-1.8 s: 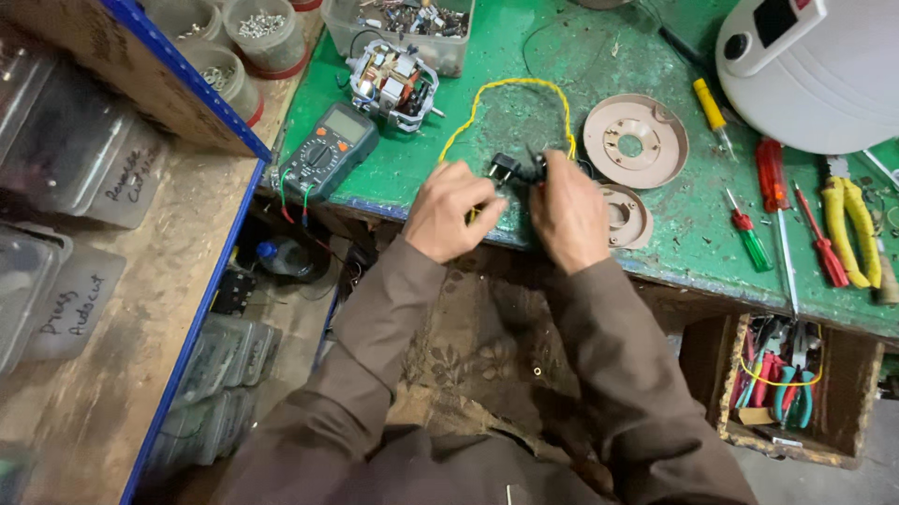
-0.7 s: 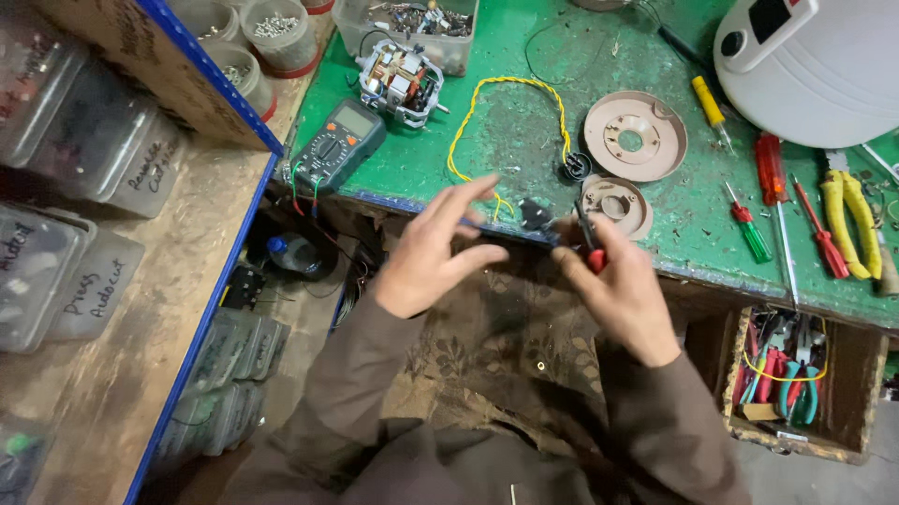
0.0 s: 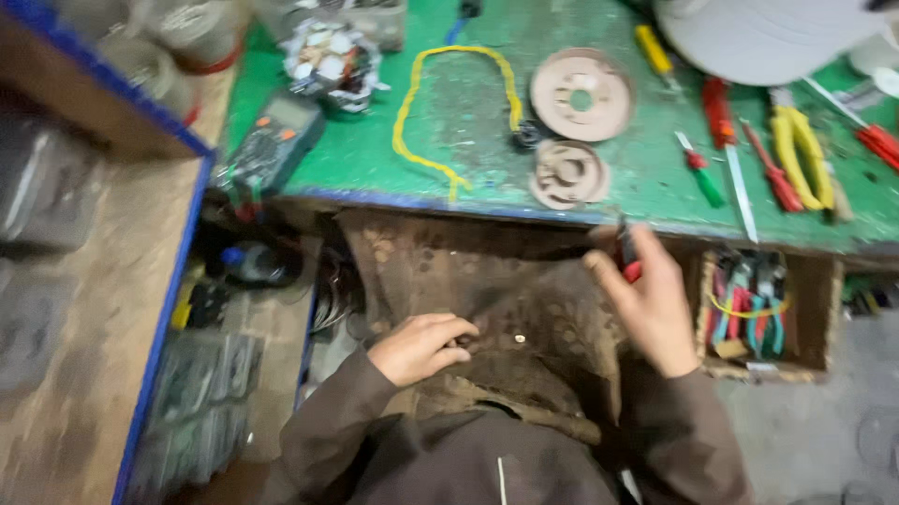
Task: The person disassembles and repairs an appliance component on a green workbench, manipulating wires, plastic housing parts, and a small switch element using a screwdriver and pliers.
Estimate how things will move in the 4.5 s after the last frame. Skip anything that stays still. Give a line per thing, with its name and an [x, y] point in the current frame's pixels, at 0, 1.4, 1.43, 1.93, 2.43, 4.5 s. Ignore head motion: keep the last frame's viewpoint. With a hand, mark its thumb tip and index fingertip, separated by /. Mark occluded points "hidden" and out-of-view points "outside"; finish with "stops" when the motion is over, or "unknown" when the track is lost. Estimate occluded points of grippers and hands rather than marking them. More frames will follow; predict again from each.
red-handled wire cutters: [628, 255] outside outside outside outside outside
left hand: [469, 353]/[477, 333] [868, 129]/[881, 96] [895, 141]/outside outside outside outside
right hand: [592, 252]/[596, 237] outside outside outside outside outside

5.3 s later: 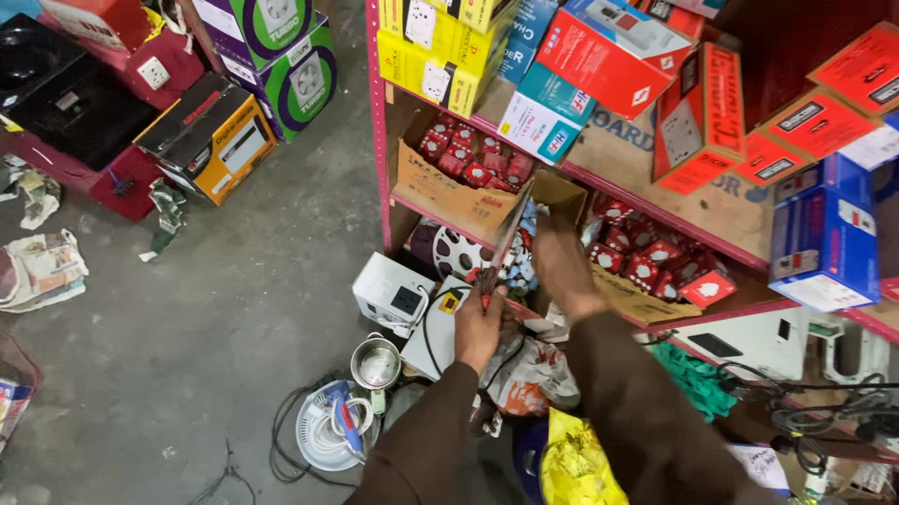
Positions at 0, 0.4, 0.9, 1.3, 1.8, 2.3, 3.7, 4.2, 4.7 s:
red-handled wire cutters: [487, 288] [474, 292] [485, 284] [521, 350] outside hidden hidden hidden hidden
white round plug body: hidden hidden [564, 262] [632, 487] outside hidden hidden hidden hidden
red cardboard box of plugs: [531, 252] [525, 255] [536, 246] [591, 212] [591, 212] [591, 212] hidden hidden hidden
left hand: [503, 289]/[494, 286] [494, 294]/[489, 289] [513, 279]/[501, 273] [551, 353]/[539, 327] outside unknown
right hand: [538, 241]/[533, 236] [545, 213]/[547, 218] [554, 266]/[555, 248] [652, 492]/[627, 459] outside unknown

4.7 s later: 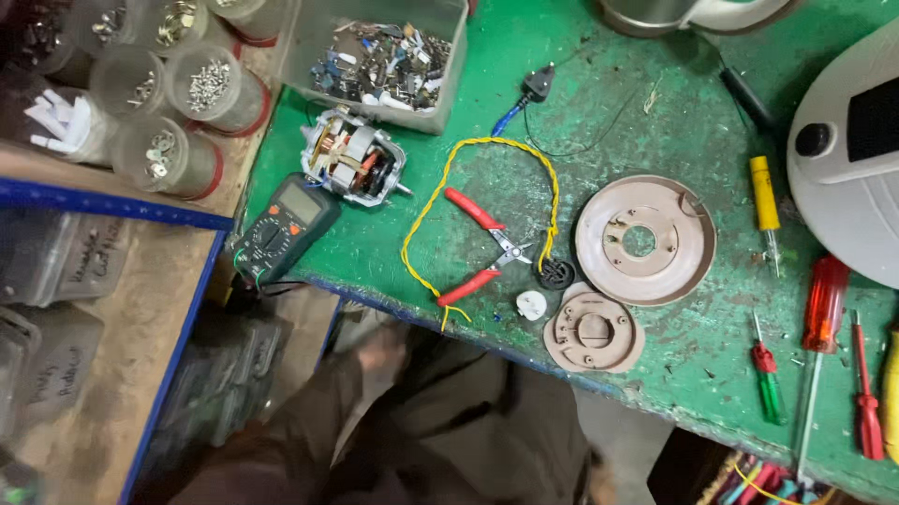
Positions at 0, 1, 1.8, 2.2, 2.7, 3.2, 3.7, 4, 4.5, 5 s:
white round plug body: [531, 304] [531, 304] [531, 304] [531, 304] [535, 300] [520, 349] [528, 335] [524, 338] [526, 332] [531, 326]
large screwdriver with translucent red handle: [820, 330] [820, 330] [853, 314] outside outside outside outside outside [531, 482] [544, 434]
left hand: [387, 336]/[387, 323] outside [553, 354]/[577, 317] [553, 325]/[572, 286] [540, 304]/[543, 290] [526, 350]/[537, 334] [535, 344]/[544, 310] [537, 344]/[540, 324] [540, 340]/[540, 320] [547, 332]/[541, 312]
right hand: [527, 449]/[526, 439] outside [818, 379]/[840, 368] outside outside outside outside outside outside/[547, 449] [546, 452]/[583, 470]

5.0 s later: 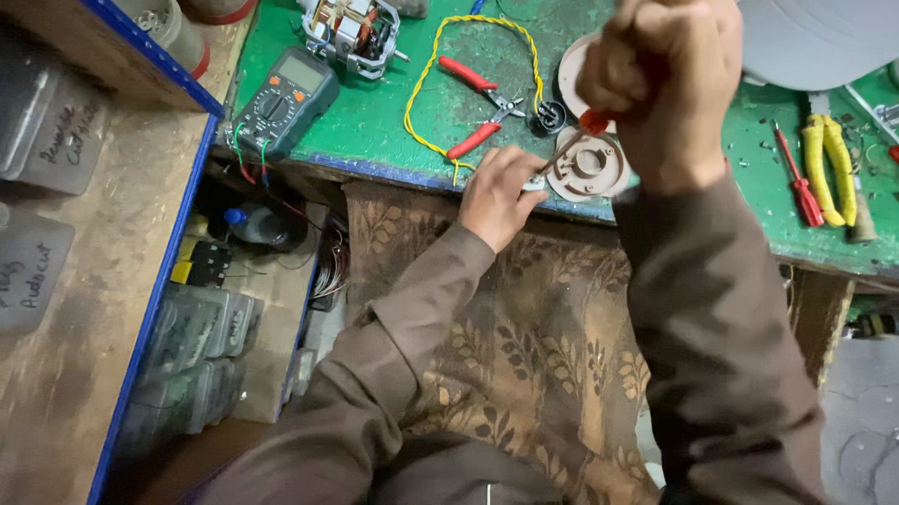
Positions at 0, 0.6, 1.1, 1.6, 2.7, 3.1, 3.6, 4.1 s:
large screwdriver with translucent red handle: [604, 112] [610, 95] [590, 90] [608, 49] [605, 69] [652, 76] [699, 96] [702, 122]
left hand: [545, 194]/[539, 171] [544, 196]/[537, 172] [543, 198]/[533, 170] [541, 197]/[534, 161] [541, 200]/[537, 170] [539, 201]/[540, 172] [538, 188]/[541, 183] [489, 165]/[497, 167]
right hand: [632, 30]/[652, 72] outside/[655, 75] [614, 83]/[598, 115] [543, 75]/[564, 82] [533, 155]/[545, 134] [567, 157]/[570, 129] [592, 167]/[600, 143] [684, 187]/[692, 195]

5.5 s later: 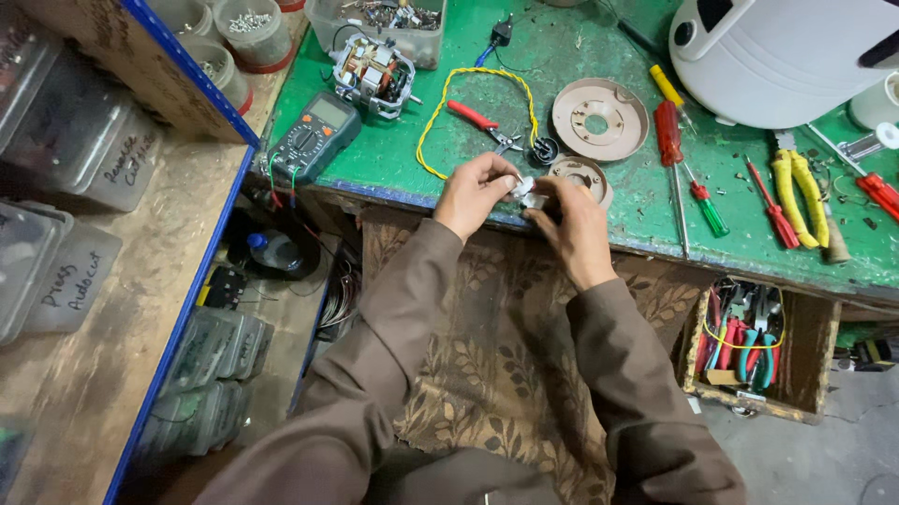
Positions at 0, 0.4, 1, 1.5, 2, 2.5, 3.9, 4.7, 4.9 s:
white round plug body: [523, 187] [524, 200] [495, 259] [492, 269] [502, 192] [512, 195] [500, 197] stops
thin red insulated screwdriver: [773, 208] [773, 208] [773, 208] [773, 208] [773, 208] [773, 208] [735, 191] [549, 159] [549, 161]
left hand: [514, 180]/[520, 171] [513, 198]/[516, 191] [482, 263]/[485, 263] [488, 273]/[491, 266] [436, 186]/[455, 155] [446, 196]/[455, 175] [497, 206]/[507, 182] [505, 209]/[510, 183] [505, 209]/[509, 184]
right hand: [523, 214]/[537, 179] [531, 203]/[536, 187] [636, 212]/[632, 206] [486, 297]/[485, 249] [496, 207]/[504, 177] [715, 198]/[723, 177] [717, 188]/[734, 177] [552, 165]/[549, 137] [554, 163]/[554, 136]

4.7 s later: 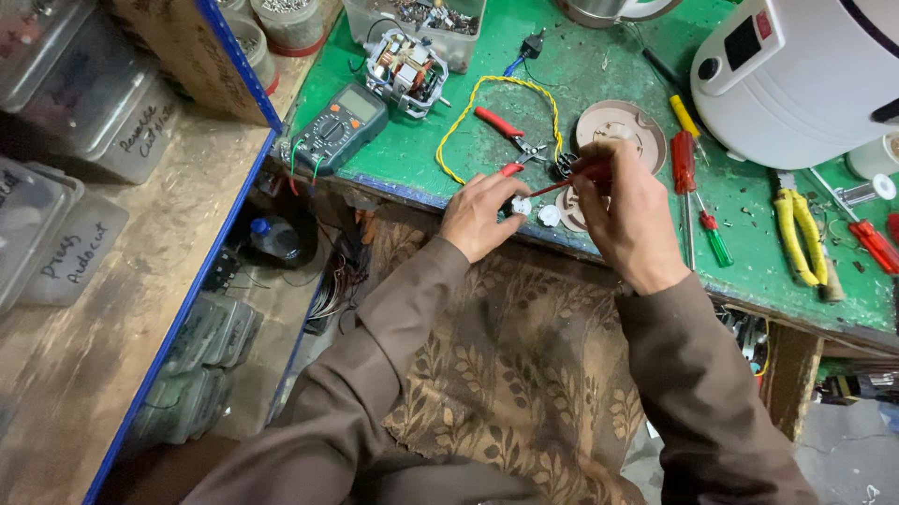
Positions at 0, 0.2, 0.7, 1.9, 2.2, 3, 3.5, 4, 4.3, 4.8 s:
thin red insulated screwdriver: [579, 177] [579, 178] [584, 181] [595, 188] [589, 190] [593, 208] stops
right hand: [583, 182]/[584, 155] [584, 181]/[589, 155] [588, 173]/[603, 166] [590, 192]/[611, 179] [585, 200]/[609, 182] [592, 205]/[603, 210] [591, 210]/[599, 207] [589, 210]/[594, 201] [586, 213]/[591, 205] [584, 218]/[597, 199]

